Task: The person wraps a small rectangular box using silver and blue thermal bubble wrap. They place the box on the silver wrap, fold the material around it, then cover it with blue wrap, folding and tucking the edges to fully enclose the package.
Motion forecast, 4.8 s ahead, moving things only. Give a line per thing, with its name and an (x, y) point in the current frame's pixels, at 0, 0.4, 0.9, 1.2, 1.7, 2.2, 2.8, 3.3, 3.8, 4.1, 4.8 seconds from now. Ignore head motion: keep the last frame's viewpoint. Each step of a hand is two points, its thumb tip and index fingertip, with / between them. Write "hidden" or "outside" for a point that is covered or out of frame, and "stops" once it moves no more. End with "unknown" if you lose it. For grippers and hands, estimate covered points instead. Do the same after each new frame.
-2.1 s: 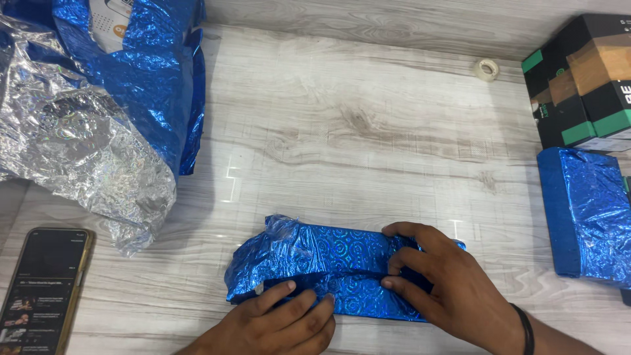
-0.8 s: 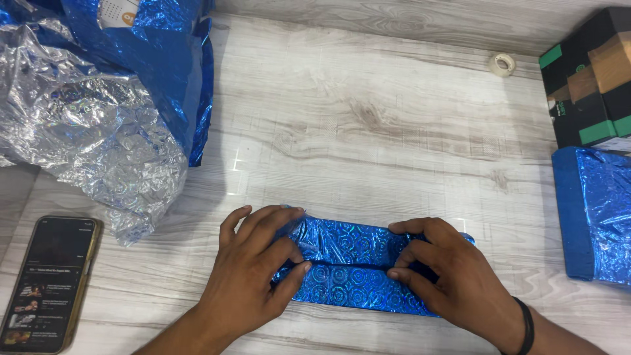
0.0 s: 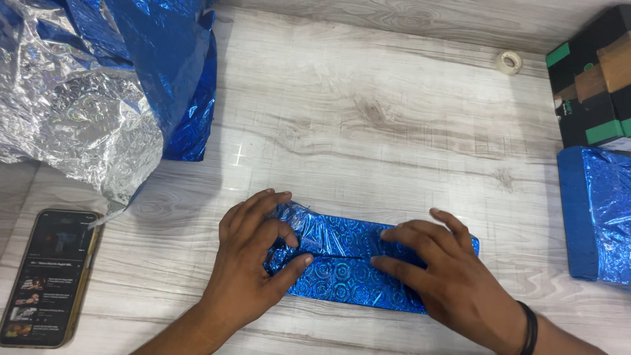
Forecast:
left hand: (307, 259)/(290, 246) (311, 264)/(304, 256) (313, 293)/(316, 275) (291, 283)/(291, 269) (299, 281)/(301, 259) (298, 270)/(293, 247) (293, 268)/(280, 229) (293, 267)/(270, 222) stops
right hand: (412, 280)/(377, 262) (394, 287)/(362, 267) (376, 291)/(360, 266) (377, 291)/(360, 266) (371, 291)/(360, 266) (346, 277)/(354, 272) (347, 288)/(308, 265) (340, 285)/(305, 272) (340, 285)/(304, 271) (346, 286)/(317, 277) (319, 284)/(313, 271)

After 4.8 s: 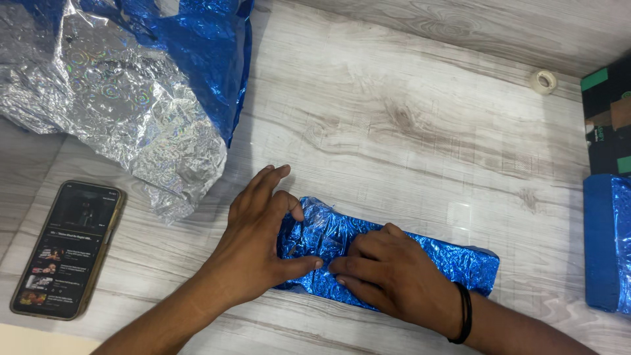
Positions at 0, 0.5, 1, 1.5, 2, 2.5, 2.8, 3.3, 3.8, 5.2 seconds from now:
left hand: (315, 264)/(297, 217) (317, 265)/(298, 217) (318, 262)/(301, 214) (317, 262)/(302, 213) (317, 260)/(302, 215) (318, 261)/(303, 215) (318, 261)/(303, 216) (318, 262)/(302, 217) (317, 261)/(302, 215) (381, 335)/(394, 264)
right hand: (340, 286)/(335, 273) (363, 267)/(360, 262) (406, 285)/(407, 274) (406, 269)/(403, 263) (399, 272)/(404, 257) (403, 264)/(409, 250) (406, 254)/(409, 242) (395, 267)/(401, 230) (411, 239)/(405, 225) (482, 261)/(486, 206)

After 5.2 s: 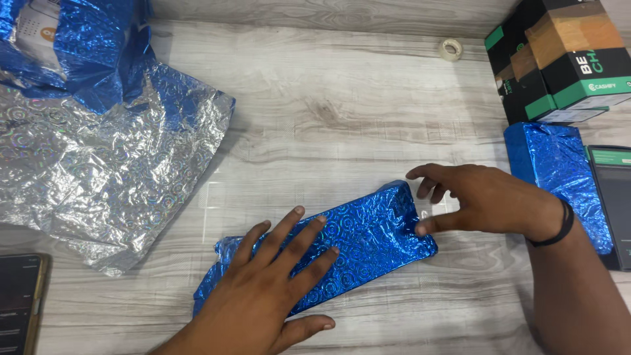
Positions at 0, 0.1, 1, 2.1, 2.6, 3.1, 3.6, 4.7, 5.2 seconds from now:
left hand: (329, 325)/(328, 253) (329, 318)/(333, 251) (318, 303)/(303, 240) (333, 215)/(318, 175) (330, 210)/(311, 183) (330, 210)/(308, 186) (327, 210)/(308, 184) (322, 188)/(299, 168) (325, 190)/(305, 157)
right hand: (416, 227)/(411, 175) (423, 241)/(402, 179) (372, 191)/(383, 152) (346, 195)/(353, 138) (343, 185)/(340, 148) (380, 186)/(363, 163) (357, 191)/(360, 170) (359, 164)/(348, 144) (363, 171)/(351, 144)

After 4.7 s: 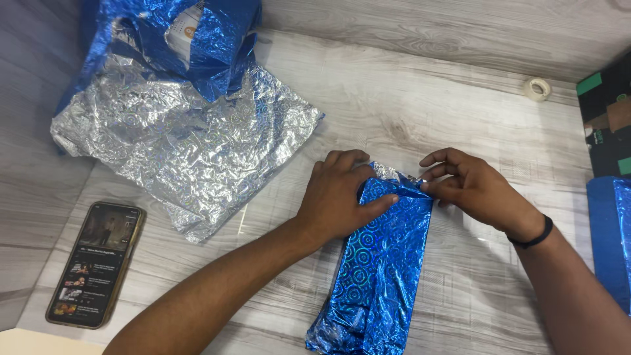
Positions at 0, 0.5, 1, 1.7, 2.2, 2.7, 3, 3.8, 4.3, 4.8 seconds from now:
left hand: (391, 203)/(371, 179) (395, 204)/(382, 170) (394, 206)/(381, 180) (394, 211)/(393, 193) (392, 211)/(393, 194) (392, 212)/(392, 192) (390, 212)/(390, 191) (393, 212)/(387, 190) (394, 211)/(392, 164) (387, 203)/(362, 139)
right hand: (429, 187)/(421, 167) (432, 195)/(423, 167) (425, 196)/(417, 173) (421, 195)/(414, 182) (402, 183)/(402, 174) (402, 177)/(401, 177) (399, 180)/(398, 181) (404, 179)/(406, 174) (403, 171)/(408, 163) (421, 160)/(411, 144)

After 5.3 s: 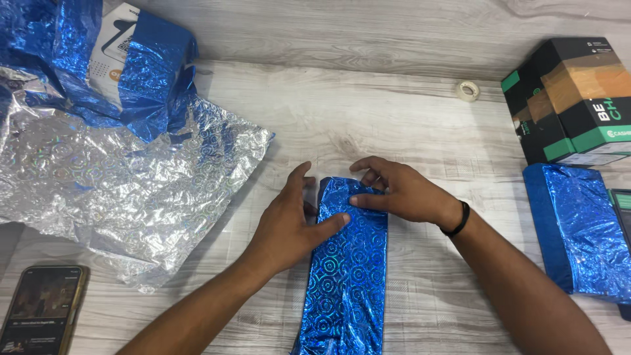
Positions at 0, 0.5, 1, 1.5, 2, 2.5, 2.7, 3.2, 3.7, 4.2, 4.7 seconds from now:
box wrapped in shiny blue foil: (347, 271) (349, 272) (346, 271) (345, 277) (344, 263) (407, 136) (365, 169) (351, 176) (355, 172) (353, 167) (352, 166)
left hand: (344, 223)/(302, 164) (352, 228)/(312, 161) (347, 228)/(313, 180) (347, 229)/(332, 201) (349, 213)/(341, 184) (364, 165)/(368, 171) (343, 198)/(339, 195) (337, 216)/(326, 214) (338, 210)/(341, 202) (347, 218)/(337, 204) (354, 216)/(340, 209)
right hand: (355, 206)/(352, 171) (356, 205)/(352, 169) (373, 200)/(384, 152) (381, 223)/(377, 213) (388, 197)/(374, 193) (421, 170)/(430, 158) (374, 204)/(382, 192) (370, 219)/(389, 212) (378, 215)/(401, 200) (378, 210)/(386, 198) (383, 204)/(389, 197)

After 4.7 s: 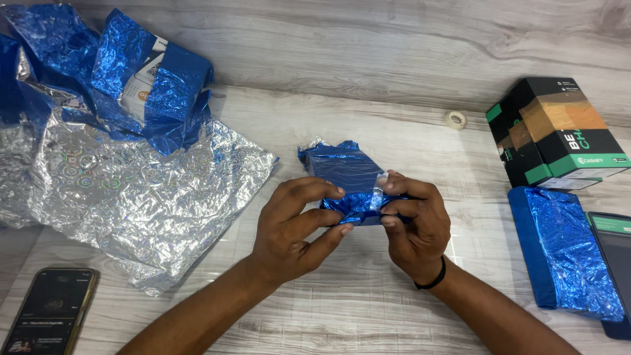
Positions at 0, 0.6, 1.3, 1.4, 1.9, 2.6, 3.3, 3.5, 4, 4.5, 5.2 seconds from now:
box wrapped in shiny blue foil: (351, 183) (348, 184) (344, 185) (345, 183) (345, 183) (334, 186) stops
left hand: (352, 229)/(340, 221) (346, 231)/(336, 232) (341, 221)/(329, 206) (339, 219)/(327, 203) (338, 220)/(326, 176) (326, 243)/(328, 215) stops
right hand: (378, 218)/(385, 213) (373, 223)/(383, 216) (378, 206)/(397, 205) (377, 205)/(397, 206) (374, 211)/(391, 215) (348, 237)/(357, 219) (344, 235)/(346, 211) (348, 224)/(351, 207) (344, 219)/(344, 212) (350, 204)/(351, 194) (341, 256)/(336, 212)

